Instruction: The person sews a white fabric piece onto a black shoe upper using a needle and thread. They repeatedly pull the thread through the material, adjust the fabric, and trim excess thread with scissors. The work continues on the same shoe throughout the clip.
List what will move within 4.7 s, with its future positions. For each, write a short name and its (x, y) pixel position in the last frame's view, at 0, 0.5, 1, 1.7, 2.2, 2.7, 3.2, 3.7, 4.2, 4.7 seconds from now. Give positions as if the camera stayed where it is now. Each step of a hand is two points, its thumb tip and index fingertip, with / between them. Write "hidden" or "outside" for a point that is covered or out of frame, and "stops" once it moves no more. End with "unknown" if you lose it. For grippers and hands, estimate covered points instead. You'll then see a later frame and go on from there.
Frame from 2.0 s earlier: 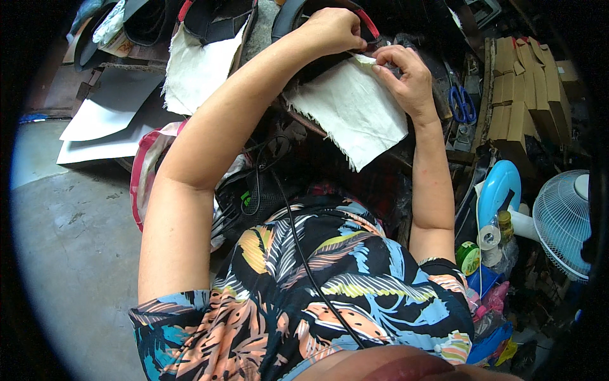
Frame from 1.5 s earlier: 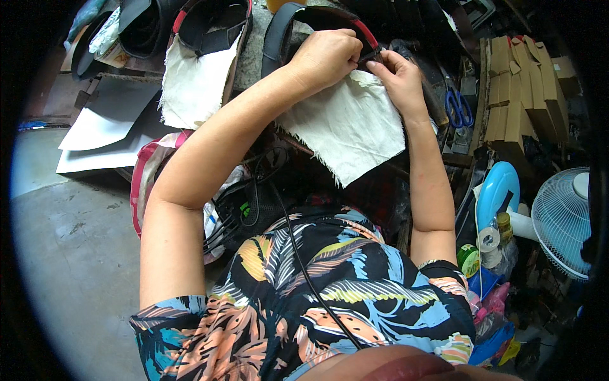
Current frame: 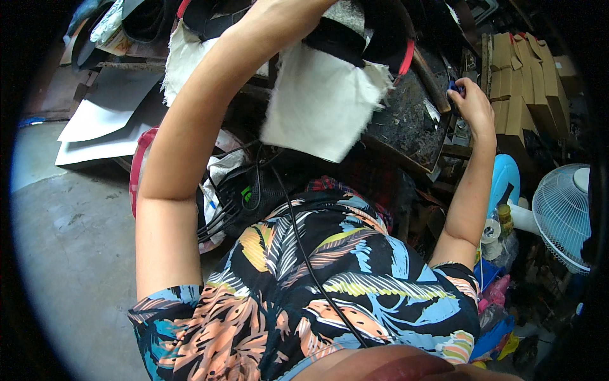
black shoe upper with red trim and white fabric: (333, 61) (326, 60) (343, 69) (336, 71) (335, 66) (334, 66) (334, 65) (334, 66) (328, 62) (326, 60)
blue-handled scissors: (454, 86) (454, 86) (452, 84) (424, 133) (409, 131) (414, 134) (408, 128) (406, 128) (459, 121) (449, 84)
left hand: (321, 3)/outside (346, 109)/(365, 88) (346, 123)/(363, 104) (346, 120)/(364, 111) (350, 121)/(365, 111) (349, 121)/(363, 112) (349, 121)/(363, 111) (348, 121)/(361, 112) (355, 65)/(366, 49) (353, 57)/(342, 54)
right hand: (452, 90)/(460, 84) (452, 89)/(464, 81) (453, 92)/(462, 88) (420, 148)/(441, 133) (403, 145)/(424, 137) (409, 146)/(427, 147) (403, 141)/(424, 141) (397, 137)/(416, 142) (447, 124)/(451, 130) (442, 86)/(461, 92)

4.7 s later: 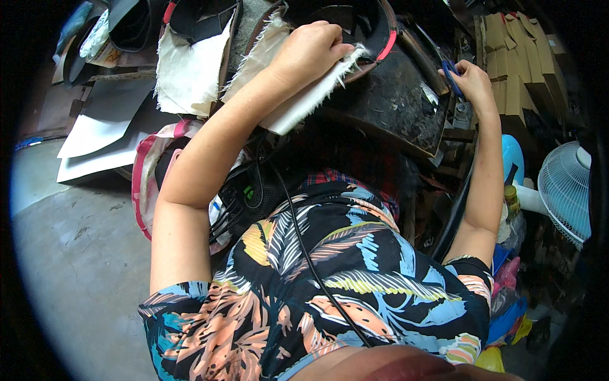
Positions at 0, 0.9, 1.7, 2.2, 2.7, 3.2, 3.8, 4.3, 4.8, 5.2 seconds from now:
black shoe upper with red trim and white fabric: (319, 51) (329, 61) (319, 60) (320, 59) (322, 60) (323, 63) (310, 57) (316, 59) stops
blue-handled scissors: (447, 67) (448, 70) (450, 66) (392, 62) (396, 65) (396, 62) (461, 49) (454, 67) stops
left hand: (346, 46)/(335, 44) (342, 32)/(335, 46) (318, 40)/(312, 37) (319, 34)/(312, 32) (323, 33)/(317, 32) (323, 33)/(317, 32) (329, 169)/(368, 155) outside (301, 6)/(301, 0) (330, 18)/(348, 15)
right hand: (440, 69)/(459, 74) (371, 59)/(372, 49) (455, 81)/(457, 72) (410, 89)/(426, 65) (395, 84)/(428, 74) (402, 80)/(423, 60) (458, 57)/(466, 61) (456, 73)/(461, 65) (402, 42)/(402, 22) (354, 47)/(355, 37)

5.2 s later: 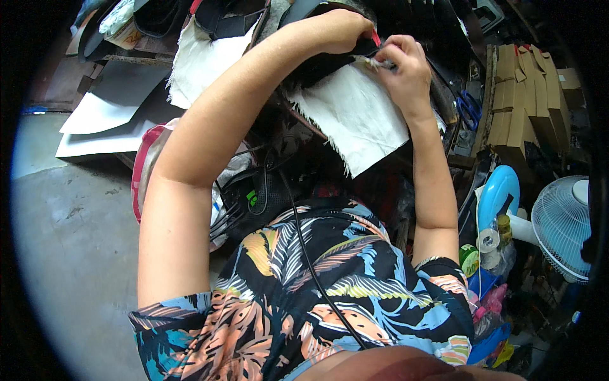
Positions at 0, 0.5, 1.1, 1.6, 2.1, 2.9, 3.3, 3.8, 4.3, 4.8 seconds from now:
left hand: (353, 33)/(371, 32) (358, 52)/(366, 33) (358, 45)/(354, 33) (360, 47)/(358, 40) (361, 42)/(356, 39) (361, 50)/(363, 43) (362, 43)/(360, 36) (356, 47)/(363, 43) (349, 44)/(356, 42) (350, 49)/(349, 42)
right hand: (373, 65)/(376, 56) (372, 58)/(381, 57) (374, 56)/(381, 55) (375, 60)/(383, 60) (374, 56)/(380, 55) (373, 52)/(388, 39) (370, 52)/(384, 44) (382, 60)/(393, 48) (370, 81)/(367, 68) (367, 77)/(362, 63)

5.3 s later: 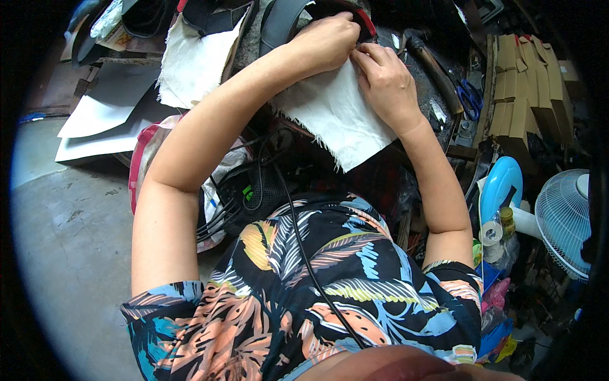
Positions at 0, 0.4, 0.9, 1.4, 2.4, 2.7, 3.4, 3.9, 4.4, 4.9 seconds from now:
black shoe upper with red trim and white fabric: (327, 78) (330, 80) (328, 76) (328, 81) (339, 86) (343, 88) (345, 92) (341, 78) stops
left hand: (350, 43)/(347, 37) (347, 46)/(349, 39) (346, 51)/(345, 34) (352, 49)/(350, 37) (356, 49)/(354, 44) (356, 54)/(354, 47) (351, 70)/(358, 64) (350, 49)/(355, 39) outside outside
right hand: (363, 67)/(357, 52) (363, 50)/(360, 35) (355, 45)/(353, 36) (359, 55)/(360, 49) (361, 53)/(375, 24) (365, 56)/(370, 36) (373, 59)/(369, 46) outside outside outside

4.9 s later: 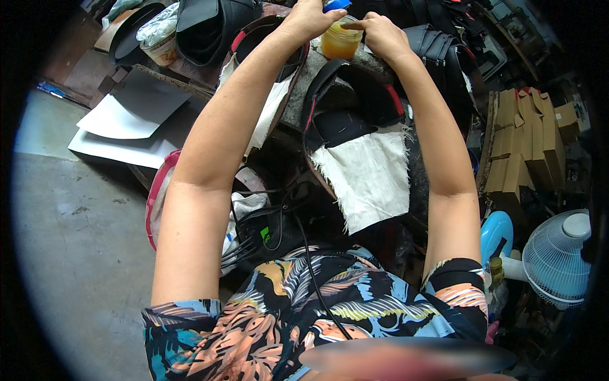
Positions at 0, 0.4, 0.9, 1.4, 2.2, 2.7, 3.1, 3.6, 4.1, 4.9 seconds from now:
black shoe upper with red trim and white fabric: (358, 141) (358, 141) (356, 136) (353, 133) (351, 131) (351, 131) (351, 131) (355, 131) (387, 112) (386, 111)
blue jar lid: (336, 5) (347, 17) hidden hidden hidden hidden hidden hidden hidden hidden
left hand: (341, 13)/(326, 3) (356, 26)/(341, 7) (381, 121)/(379, 110) (379, 107)/(378, 104) (373, 105)/(377, 103) (373, 109)/(378, 104) (370, 104)/(378, 103) (365, 93)/(373, 95) (348, 128)/(352, 119) (342, 123)/(340, 116)
right hand: (371, 31)/(356, 24) (378, 36)/(369, 34) (391, 127)/(410, 94) (376, 140)/(394, 118) (373, 140)/(375, 122) (376, 144)/(387, 123) (383, 146)/(382, 126) (412, 134)/(421, 115) (437, 110)/(447, 82) (346, 167)/(347, 139)

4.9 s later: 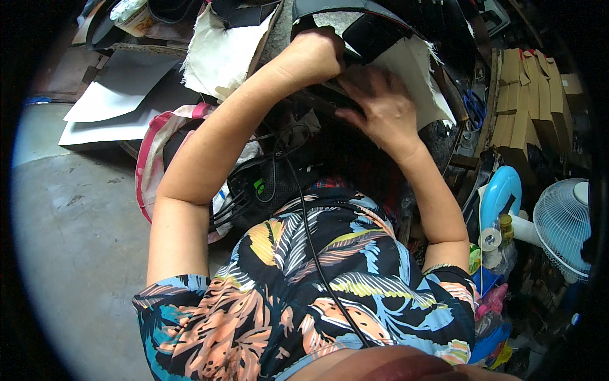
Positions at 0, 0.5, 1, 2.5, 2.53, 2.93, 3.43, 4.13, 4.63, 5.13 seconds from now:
black shoe upper with red trim and white fabric: (385, 50) (386, 51) (384, 56) (379, 63) (378, 63) (377, 64) (377, 62) (376, 62) (376, 66) (376, 67)
left hand: (336, 63)/(333, 56) (345, 63)/(346, 50) (352, 59)/(344, 49) (352, 57)/(351, 54) (352, 58)/(351, 54) (353, 66)/(355, 52) (341, 81)/(354, 54) (344, 68)/(349, 59) (343, 72)/(347, 63) (343, 99)/(352, 84)
right hand: (343, 109)/(343, 78) (360, 93)/(364, 71) (354, 93)/(363, 69) (360, 97)/(355, 89) (359, 98)/(353, 90) (349, 109)/(346, 98) (344, 100)/(353, 71) (338, 113)/(342, 81) (339, 126)/(333, 104) (391, 98)/(396, 89)

